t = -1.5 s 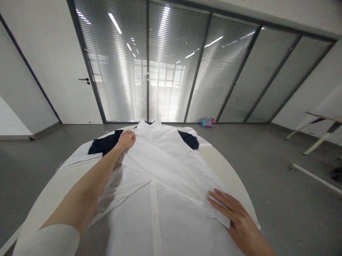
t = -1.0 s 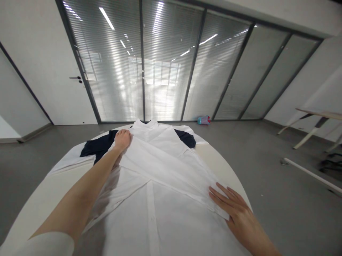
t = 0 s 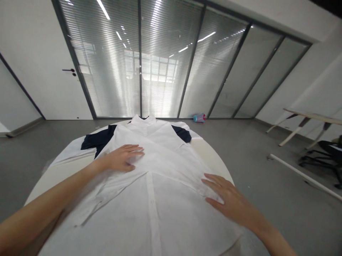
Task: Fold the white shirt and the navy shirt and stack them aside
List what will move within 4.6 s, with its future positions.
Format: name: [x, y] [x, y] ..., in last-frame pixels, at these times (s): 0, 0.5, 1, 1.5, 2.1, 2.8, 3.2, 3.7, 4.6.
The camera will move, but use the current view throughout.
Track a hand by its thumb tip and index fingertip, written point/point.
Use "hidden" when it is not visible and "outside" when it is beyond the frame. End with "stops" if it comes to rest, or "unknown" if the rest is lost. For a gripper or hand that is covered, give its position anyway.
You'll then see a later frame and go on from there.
left hand: [133, 167]/[144, 154] [108, 151]/[118, 146] [102, 150]/[107, 146] [107, 154]/[113, 150] [145, 146]/[145, 137] [169, 179]/[172, 156] [167, 159]/[168, 149] [138, 123]/[132, 116] unknown
right hand: [208, 194]/[202, 180] [217, 199]/[206, 194] [215, 195]/[206, 189] [215, 196]/[207, 192] [217, 197]/[209, 195] [176, 183]/[173, 167] [190, 185]/[186, 171] [189, 185]/[186, 171] [157, 117]/[160, 117]

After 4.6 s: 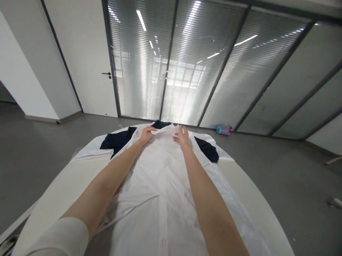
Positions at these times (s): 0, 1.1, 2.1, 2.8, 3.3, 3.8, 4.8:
right hand: [179, 125]/[183, 126] [177, 140]/[177, 137] [180, 140]/[178, 138] [178, 141]/[176, 140] [153, 143]/[154, 138] [163, 137]/[166, 132] [195, 139]/[193, 138]

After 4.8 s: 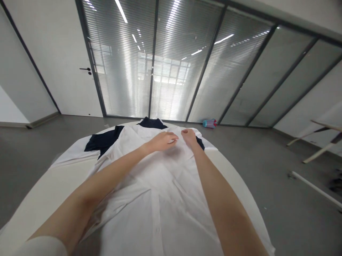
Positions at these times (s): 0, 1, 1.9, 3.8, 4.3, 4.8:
white long-sleeved button shirt: [156, 186] [156, 196] [138, 203] [142, 193] [141, 194] [144, 192]
left hand: [175, 141]/[178, 141] [251, 250]/[247, 243] outside unknown
right hand: [183, 133]/[181, 133] [197, 155]/[202, 158] [154, 143]/[157, 143] [155, 128]/[157, 128] stops

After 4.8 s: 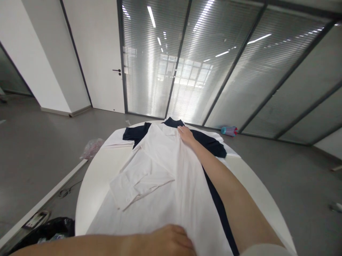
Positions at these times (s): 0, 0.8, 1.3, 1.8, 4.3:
white long-sleeved button shirt: [165, 183] [167, 184] [163, 183] [171, 216] [175, 196]
right hand: [178, 129]/[179, 127] [169, 137]/[176, 132] [173, 129]/[177, 126] [120, 200]/[119, 197] outside

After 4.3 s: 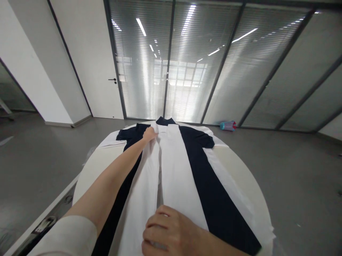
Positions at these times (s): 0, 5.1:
white long-sleeved button shirt: [162, 183] [169, 176]
left hand: [156, 136]/[155, 131] [180, 157]/[171, 156]

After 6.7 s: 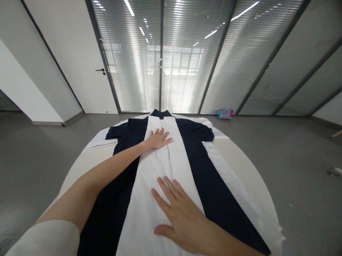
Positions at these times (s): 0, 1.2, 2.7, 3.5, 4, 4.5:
white long-sleeved button shirt: [162, 174] [163, 171] [165, 175] [161, 185] stops
left hand: [173, 139]/[169, 133] [178, 134]/[174, 128] [162, 171]/[164, 157] outside [115, 255]/outside outside

